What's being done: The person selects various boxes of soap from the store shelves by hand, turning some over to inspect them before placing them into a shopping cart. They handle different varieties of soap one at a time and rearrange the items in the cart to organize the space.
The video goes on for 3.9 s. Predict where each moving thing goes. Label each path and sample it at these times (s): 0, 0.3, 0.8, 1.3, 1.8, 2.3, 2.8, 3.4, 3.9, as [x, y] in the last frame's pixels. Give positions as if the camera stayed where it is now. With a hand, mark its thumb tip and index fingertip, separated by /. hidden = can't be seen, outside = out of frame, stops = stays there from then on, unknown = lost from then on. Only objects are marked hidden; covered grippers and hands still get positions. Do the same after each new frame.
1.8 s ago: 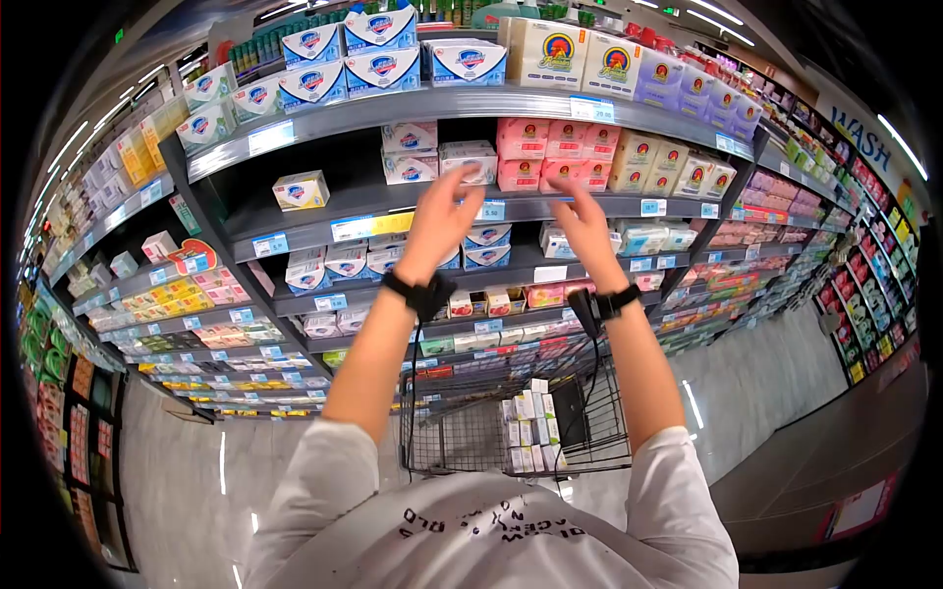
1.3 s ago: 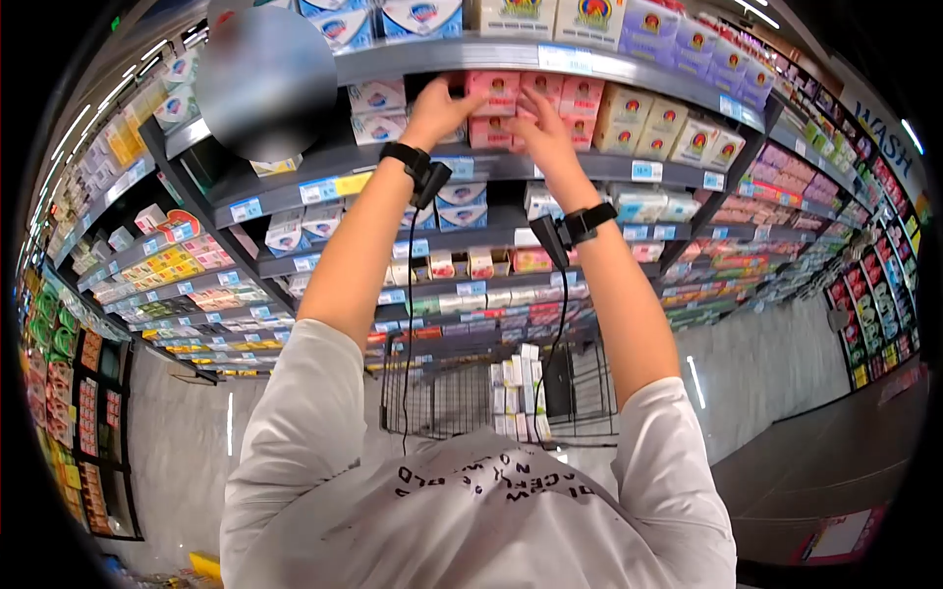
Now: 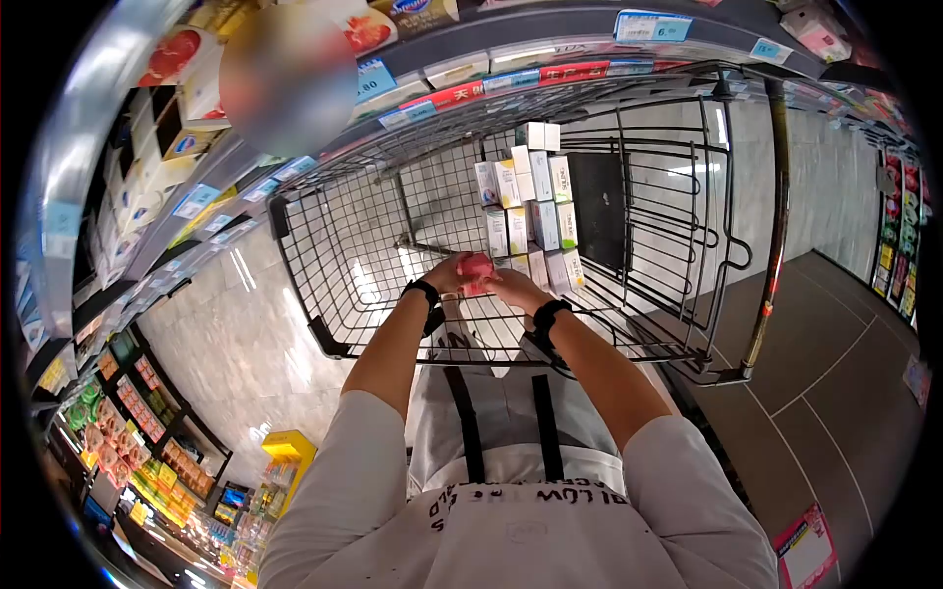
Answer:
white Safeguard soap box: hidden hidden hidden hidden hidden [321, 478] [480, 185] [478, 165] [491, 182]
white Safeguard soap box: hidden hidden hidden hidden hidden hidden [491, 210] [487, 230] [492, 232]
left hand: [478, 277]/[473, 252] [474, 277]/[474, 264] [300, 335]/[310, 308] unknown
right hand: [481, 279]/[485, 280] [486, 277]/[490, 283] [441, 317]/[435, 299] unknown

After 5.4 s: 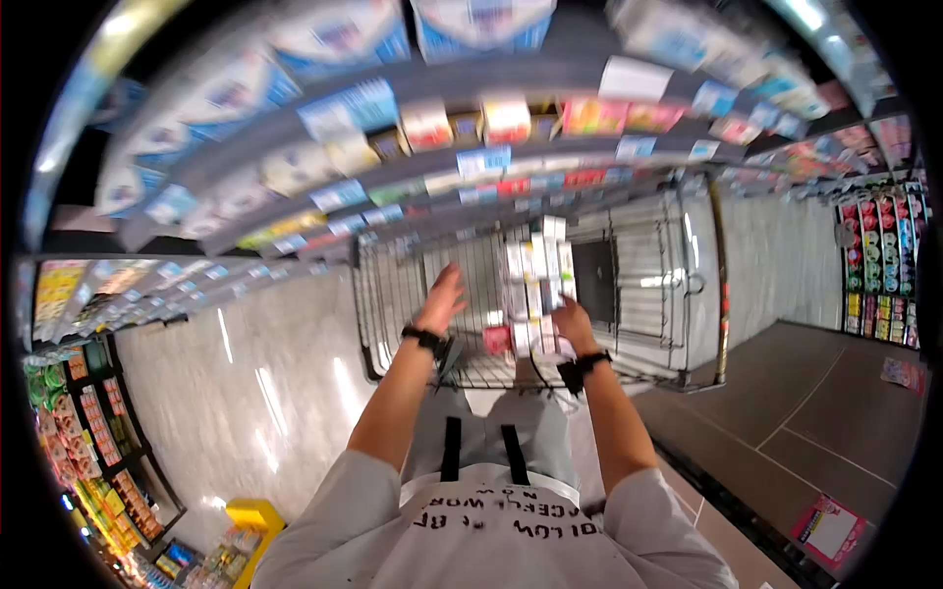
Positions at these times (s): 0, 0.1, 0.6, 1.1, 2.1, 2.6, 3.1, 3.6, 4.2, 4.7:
pink soap pack: hidden hidden hidden hidden [522, 322] [502, 341] stops
left hand: [457, 266]/[455, 263] [405, 275]/[410, 264] unknown
right hand: [551, 306]/[561, 291] [569, 314]/[573, 301] [882, 157]/[865, 96] unknown

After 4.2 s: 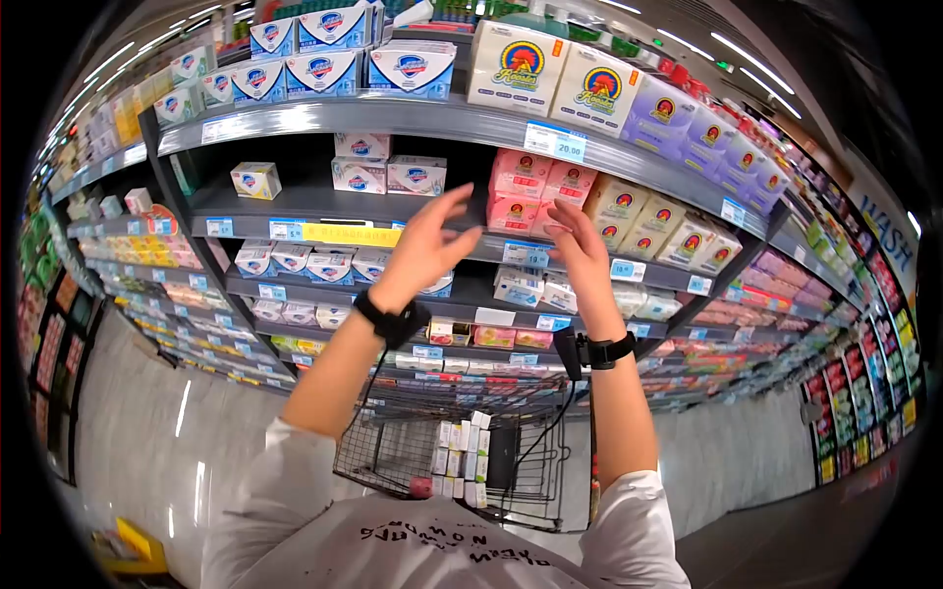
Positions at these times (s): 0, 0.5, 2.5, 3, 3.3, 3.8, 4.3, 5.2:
pair of pink soap packs: [519, 193] [518, 193] [430, 454] [421, 463] stops
left hand: [475, 230]/[468, 189] [516, 198]/[505, 157] [423, 437]/[405, 435] [418, 447]/[425, 451] [421, 457]/[428, 461] [423, 453]/[431, 457] [360, 401]/[368, 405] [554, 198]/[544, 185]
right hand: [557, 228]/[556, 200] [551, 221]/[550, 196] [434, 456]/[431, 447] [429, 445]/[418, 451] [430, 444]/[420, 448] [426, 467]/[427, 472] [483, 495]/[481, 494] [572, 207]/[575, 190]

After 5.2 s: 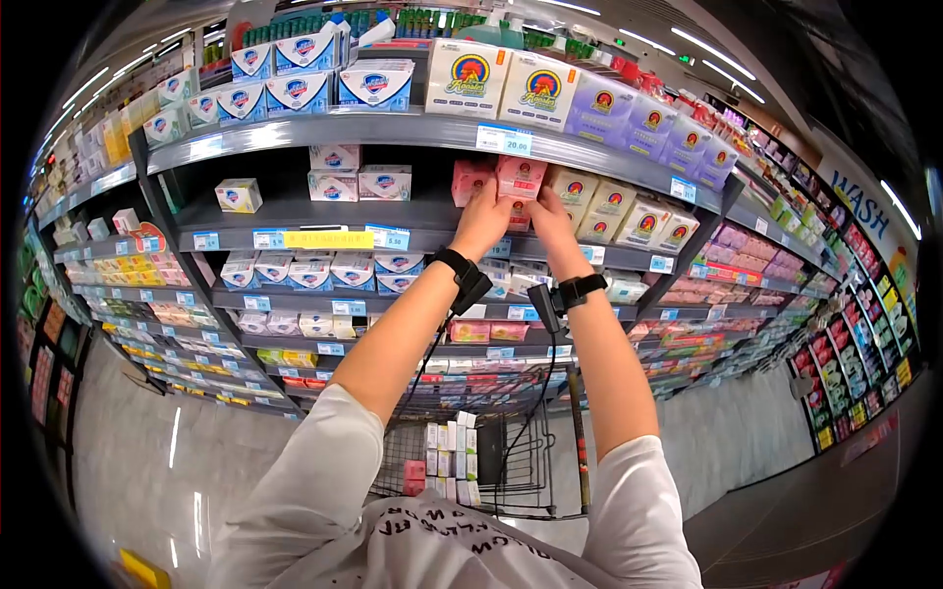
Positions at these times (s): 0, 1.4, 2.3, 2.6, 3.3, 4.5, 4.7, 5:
pair of pink soap packs: [517, 193] [563, 324] [421, 448] [416, 460] [419, 467] [524, 454] stops
wire shopping cart: [471, 454] [471, 454] [471, 454] [471, 454] [471, 454] [448, 460] [451, 450] [447, 451]
left hand: [508, 191]/[499, 181] [504, 344]/[504, 281] [417, 416]/[416, 420] [416, 426]/[412, 428] [419, 439]/[408, 439] [319, 450]/[301, 436] [328, 459]/[314, 452] [338, 470]/[318, 464]
right hand: [525, 197]/[528, 182] [565, 319]/[547, 285] [419, 422]/[415, 427] [414, 433]/[413, 438] [420, 445]/[426, 447] [552, 477]/[564, 466] [574, 492]/[592, 484] [578, 483]/[590, 482]

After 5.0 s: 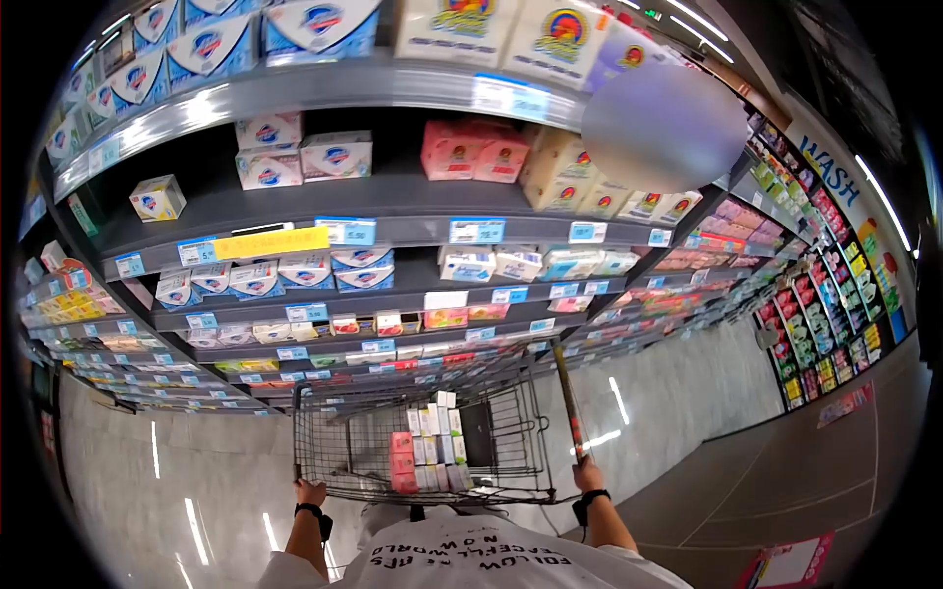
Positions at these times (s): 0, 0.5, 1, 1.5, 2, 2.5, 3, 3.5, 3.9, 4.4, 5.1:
wire shopping cart: [430, 437] [455, 437] [547, 419] stops
cream soap pack: [567, 156] [567, 156] [567, 156] [570, 157] [551, 246] [515, 424] [510, 402] stops
left hand: [324, 480]/[302, 476] [383, 497]/[358, 490] [414, 413]/[405, 400] [562, 182]/[539, 138] [546, 255]/[540, 228] [522, 415]/[504, 410] [515, 397]/[495, 392] [504, 407]/[499, 409] [486, 402]/[484, 394] [532, 247]/[533, 205] [541, 233]/[535, 180]
right hand: [571, 462]/[583, 459] [598, 459]/[604, 461] [611, 386]/[618, 367] [595, 176]/[606, 155] [597, 306]/[601, 274] [523, 433]/[523, 418] [527, 404]/[526, 398] [531, 405]/[528, 402] [568, 404]/[560, 403] [588, 255]/[593, 226] [574, 228]/[592, 191]

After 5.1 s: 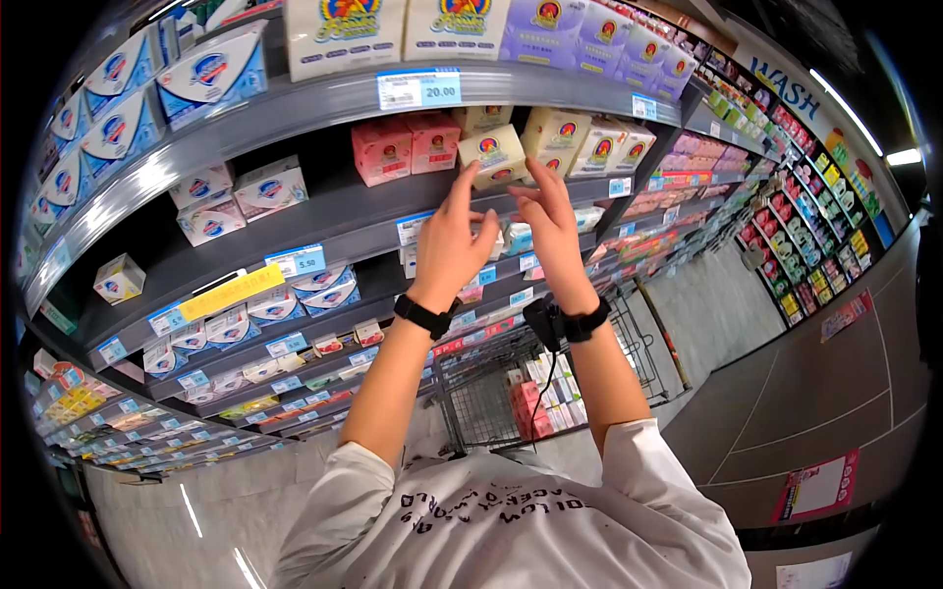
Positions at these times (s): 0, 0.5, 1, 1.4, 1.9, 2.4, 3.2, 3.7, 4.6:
cream soap pack: [492, 156] [535, 383] [524, 363] [518, 373] stops
pair of cream soap packs: [557, 143] [557, 143] [557, 143] [557, 143] [557, 143] [557, 143] [560, 143] [596, 160] [522, 407]
left hand: [491, 214]/[474, 161] [537, 367]/[527, 352] [522, 356]/[515, 358] [515, 374]/[506, 367] [503, 390]/[497, 389] [464, 455]/[455, 452] [559, 158]/[529, 129] [591, 198]/[570, 151] [524, 395]/[516, 393]
right hand: [525, 202]/[536, 159] [544, 366]/[534, 370] [537, 361]/[532, 360] [533, 366]/[529, 366] [567, 379]/[561, 380] [654, 393]/[647, 393] [572, 151]/[569, 130] [612, 198]/[613, 165] [539, 394]/[522, 407]

